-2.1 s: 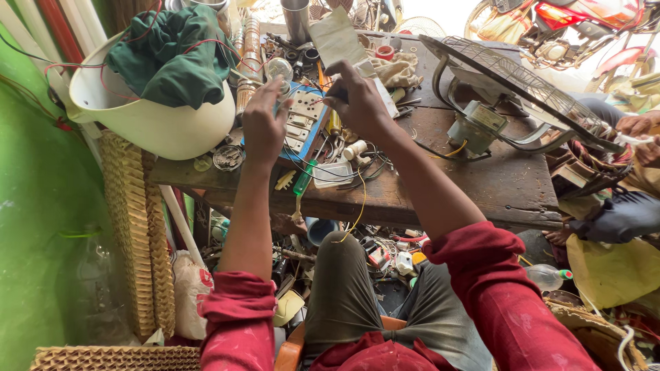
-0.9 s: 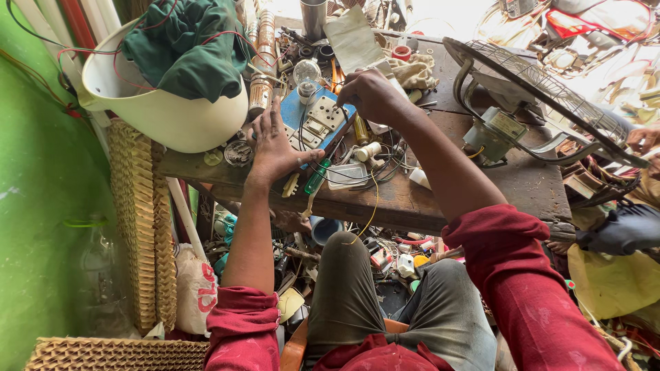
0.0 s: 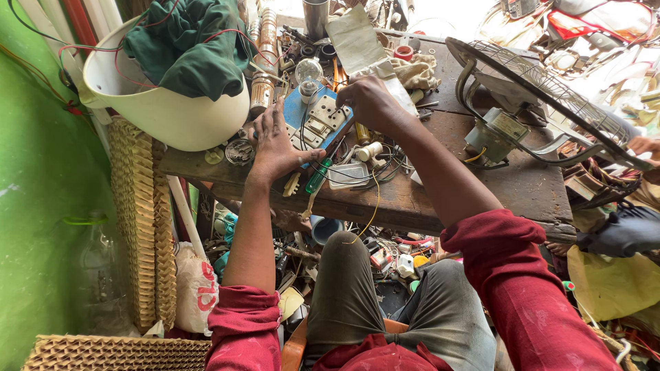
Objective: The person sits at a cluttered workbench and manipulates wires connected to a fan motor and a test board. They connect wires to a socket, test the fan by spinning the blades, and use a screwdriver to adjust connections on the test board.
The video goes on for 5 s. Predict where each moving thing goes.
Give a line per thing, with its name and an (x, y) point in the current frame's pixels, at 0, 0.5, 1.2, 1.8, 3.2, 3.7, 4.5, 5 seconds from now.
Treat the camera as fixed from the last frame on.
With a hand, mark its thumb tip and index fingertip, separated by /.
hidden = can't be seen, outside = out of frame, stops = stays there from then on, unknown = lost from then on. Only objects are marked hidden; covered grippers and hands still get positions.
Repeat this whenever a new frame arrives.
black fan power cable: (404, 163) (448, 156) (426, 142) stops
left hand: (325, 160)/(278, 96) (326, 154)/(287, 105) (335, 151)/(320, 131) (332, 150)/(313, 125) (330, 149)/(322, 128) (330, 149)/(321, 131) (330, 149)/(313, 122) (329, 149)/(311, 121)

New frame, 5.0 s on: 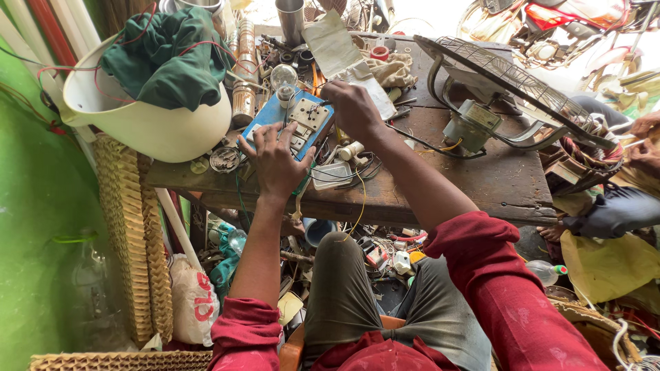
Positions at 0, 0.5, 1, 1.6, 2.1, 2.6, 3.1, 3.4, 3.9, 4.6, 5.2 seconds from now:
black fan power cable: (404, 134) (405, 134) (404, 134) (404, 135) (405, 134) (404, 135) (405, 135) (404, 135) (404, 135) (418, 154) (389, 160)
left hand: (313, 151)/(293, 125) (312, 152)/(292, 125) (312, 152)/(292, 125) (313, 152)/(294, 125) (312, 152)/(293, 126) (311, 152)/(292, 127) (312, 152)/(293, 125) (312, 152)/(293, 126) (312, 152)/(293, 126) (316, 150)/(295, 127) (350, 130)/(358, 127)
right hand: (328, 101)/(321, 97) (327, 100)/(324, 96) (329, 101)/(324, 98) (329, 100)/(324, 98) (328, 99)/(324, 96) (331, 102)/(324, 100) (328, 101)/(326, 98) (328, 100)/(325, 97) (327, 100)/(327, 97) (357, 96)/(361, 95) (459, 124)/(465, 112)

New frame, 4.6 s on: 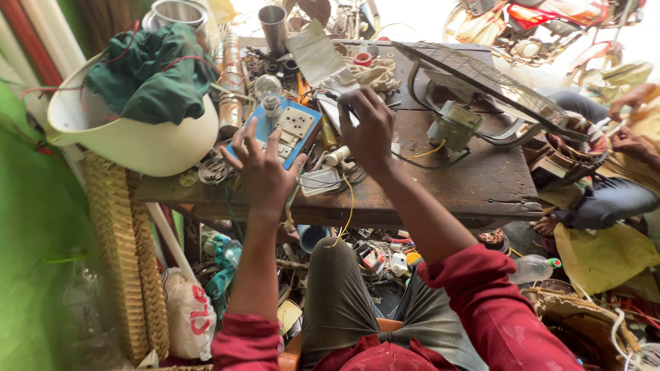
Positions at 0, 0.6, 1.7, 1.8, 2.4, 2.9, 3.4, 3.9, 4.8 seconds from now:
green-handled screwdriver: (292, 187) (292, 187) (292, 187) (292, 187) (292, 187) (293, 181) (287, 187) (224, 215) (217, 197)
black fan power cable: (402, 157) (379, 163) (387, 147) (386, 145) (387, 142) (387, 138) (387, 138) (387, 135) (389, 130)
left hand: (304, 157)/(281, 136) (335, 136)/(343, 133) (250, 151)/(250, 138) (242, 149)/(243, 137) (250, 149)/(248, 139) (288, 191)/(275, 187) (278, 198)/(267, 193) (206, 238)/(199, 233) (194, 224)/(190, 215)
right hand: (340, 103)/(343, 102) (442, 125)/(447, 113) (316, 114)/(315, 108) (316, 114)/(315, 107) (315, 111)/(314, 105) (315, 113)/(314, 110) stops

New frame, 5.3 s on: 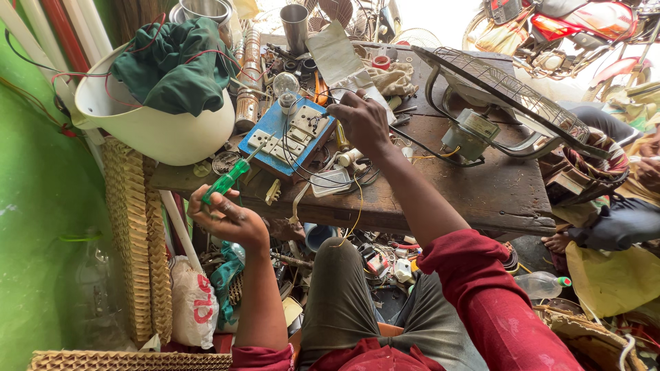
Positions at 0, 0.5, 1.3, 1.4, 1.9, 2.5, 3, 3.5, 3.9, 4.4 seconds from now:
green-handled screwdriver: (236, 172) (242, 151) (238, 150) (241, 149) (294, 143) (470, 156) (439, 159) (477, 150) (451, 144) (461, 176)
black fan power cable: (402, 134) (403, 135) (402, 140) (403, 141) (397, 146) stops
left hand: (213, 197)/(207, 188) (216, 177)/(209, 168) (214, 175)/(208, 166) (217, 173)/(211, 163) (299, 170)/(284, 170) (331, 179)/(321, 169) (249, 160)/(245, 156) (252, 154)/(243, 147) (245, 154)/(235, 145) (267, 152)/(258, 135)
right hand: (332, 112)/(327, 113) (334, 110)/(324, 112) (334, 112)/(319, 115) (330, 115)/(320, 115) (339, 135)/(338, 126) (474, 156)/(459, 151) (441, 162)/(428, 162) (470, 152)/(462, 148) (448, 149)/(439, 152) (457, 182)/(446, 180)

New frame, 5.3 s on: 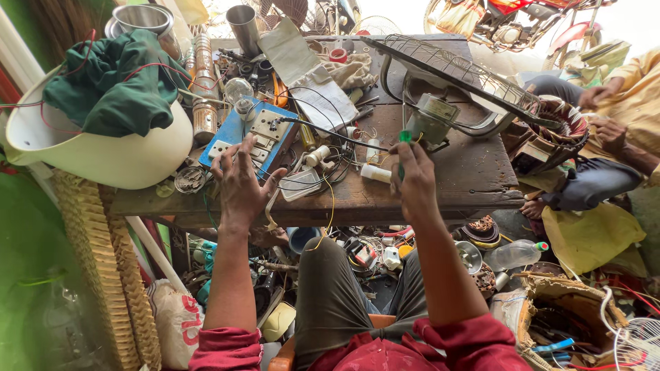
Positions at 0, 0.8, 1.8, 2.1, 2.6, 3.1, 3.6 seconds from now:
green-handled screwdriver: (404, 139) (448, 144) (407, 154) (438, 148) (447, 144) (411, 116) (416, 151)
left hand: (287, 173)/(248, 135) (293, 177)/(261, 143) (291, 184)/(255, 138) (292, 183)/(258, 143) (291, 184)/(257, 143) stops
right hand: (404, 144)/(393, 151) (442, 148)/(429, 150) (403, 162)/(393, 165) (429, 157)/(422, 152) (442, 148)/(432, 145) (412, 121)/(401, 123) (414, 161)/(401, 162)

